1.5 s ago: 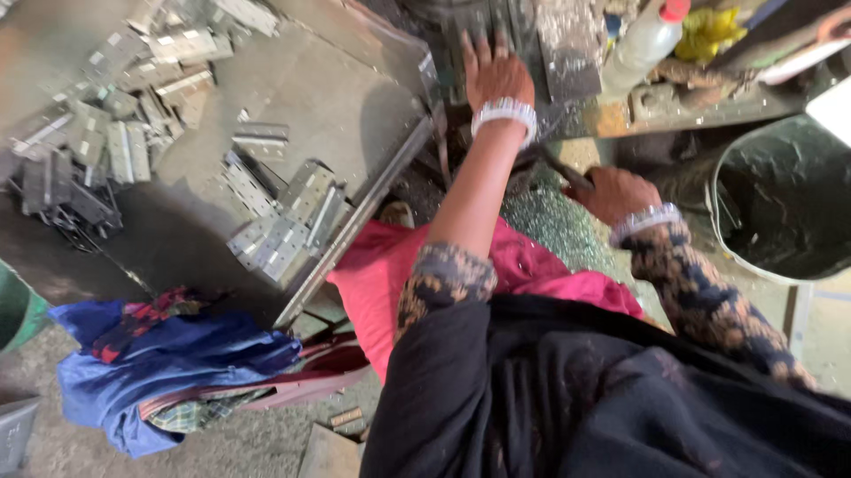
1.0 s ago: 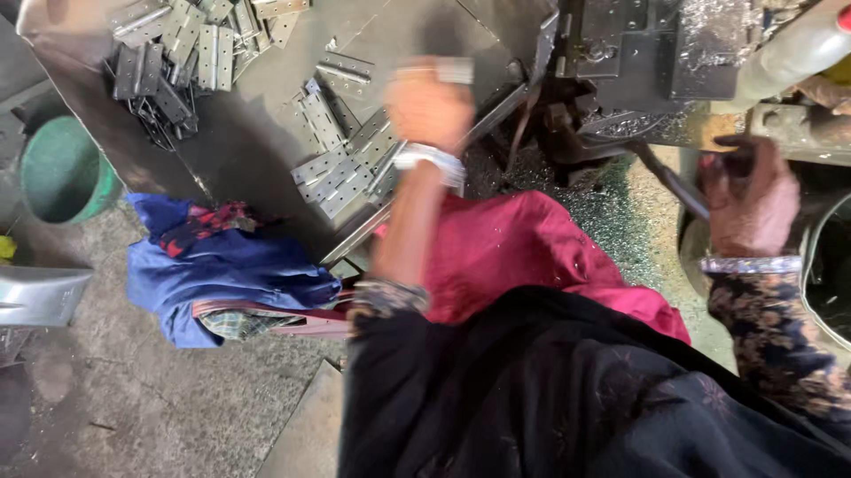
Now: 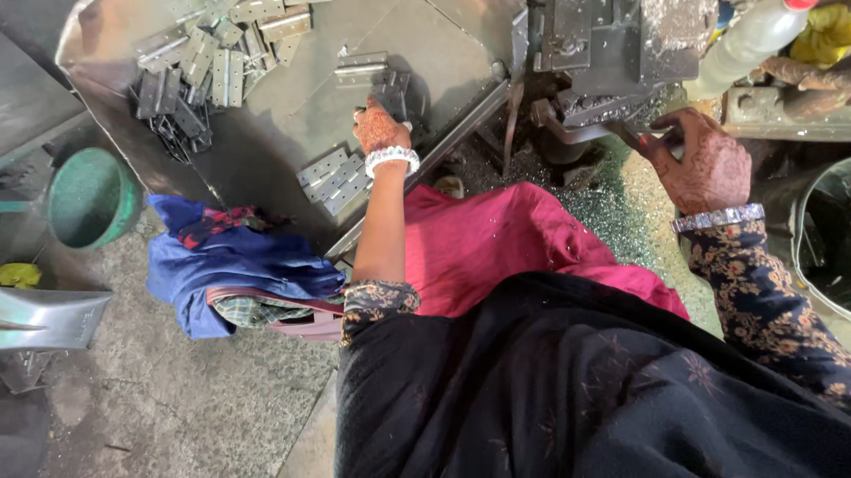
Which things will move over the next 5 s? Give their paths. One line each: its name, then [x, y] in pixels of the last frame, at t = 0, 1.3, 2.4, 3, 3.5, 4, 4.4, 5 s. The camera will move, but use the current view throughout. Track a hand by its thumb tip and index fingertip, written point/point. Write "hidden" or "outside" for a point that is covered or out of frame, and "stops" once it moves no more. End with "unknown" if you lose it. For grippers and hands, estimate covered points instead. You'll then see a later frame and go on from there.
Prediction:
metal press lever handle: [628, 137] [648, 119] [625, 178] [629, 173] [637, 148] [637, 148] [632, 180] [629, 179]
steel butt hinge: [367, 130] [606, 51] [591, 26] outside [590, 74] [597, 58] [595, 23] [589, 21]
left hand: [405, 124]/[369, 101] [604, 101]/[615, 77] [620, 63]/[610, 51] [613, 37]/[608, 19] [596, 105]/[605, 86] [617, 93]/[604, 69] [620, 64]/[605, 48] [618, 60]/[608, 45]
right hand: [639, 144]/[661, 130] [655, 115]/[691, 93] [624, 199]/[647, 209] [632, 190]/[661, 200] [653, 143]/[677, 134] [628, 161]/[660, 157] [628, 190]/[645, 201] [623, 198]/[646, 199]

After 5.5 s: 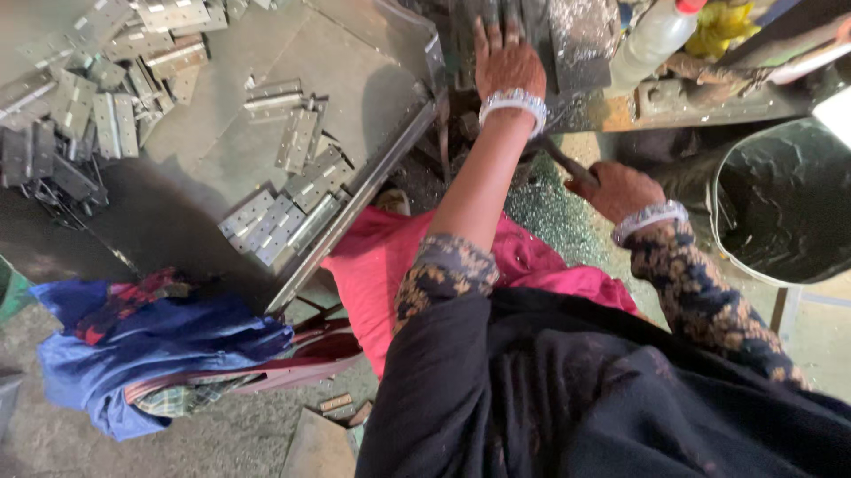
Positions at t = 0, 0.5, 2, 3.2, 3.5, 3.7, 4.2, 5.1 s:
metal press lever handle: [565, 162] [576, 171] [565, 155] [561, 185] [564, 189] [570, 174] [579, 166] [564, 173]
steel butt hinge: [300, 137] [300, 137] [518, 67] [494, 23] [497, 11] [495, 18] [538, 43] [503, 34]
steel butt hinge: [497, 20] [364, 103] [338, 156] stops
left hand: [527, 54]/[521, 31] [382, 111]/[360, 96] [548, 102]/[518, 87] [525, 59]/[519, 44] [523, 46]/[520, 27] [534, 64]/[519, 43] [566, 62]/[563, 46] [537, 67]/[524, 59]
right hand: [569, 201]/[590, 196] [586, 159]/[604, 149] [562, 180]/[591, 163] [563, 205]/[585, 207] [562, 204]/[583, 209] [571, 186]/[593, 177] [570, 172]/[595, 157] [565, 188]/[594, 193]

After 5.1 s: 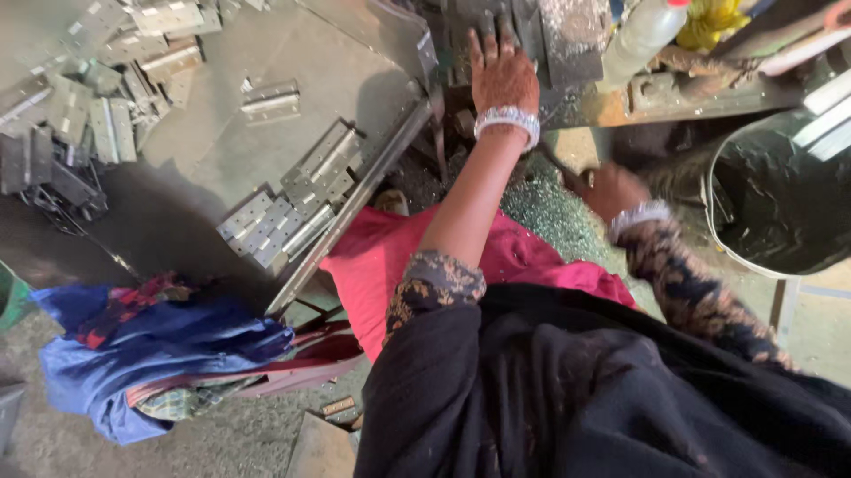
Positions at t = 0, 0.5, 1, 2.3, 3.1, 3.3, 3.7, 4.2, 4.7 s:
steel butt hinge: [495, 29] [492, 39] [485, 24] [329, 148] [314, 175] stops
steel butt hinge: [328, 151] [328, 151] [328, 151] [328, 151] [506, 37] [510, 38] [507, 17] [508, 35] [494, 27]
left hand: [530, 61]/[517, 55] [522, 78]/[514, 68] [510, 75]/[508, 77] [357, 139]/[347, 123] [545, 78]/[524, 67] [536, 90]/[521, 90] [531, 66]/[515, 55] [527, 83]/[513, 72] [522, 77]/[516, 62]
right hand: [561, 182]/[590, 186] [553, 193]/[573, 193] [557, 191]/[582, 195] [570, 166]/[595, 150] [557, 174]/[589, 166] [556, 174]/[587, 166] [560, 183]/[585, 181] [554, 194]/[577, 197] [557, 194]/[581, 198]

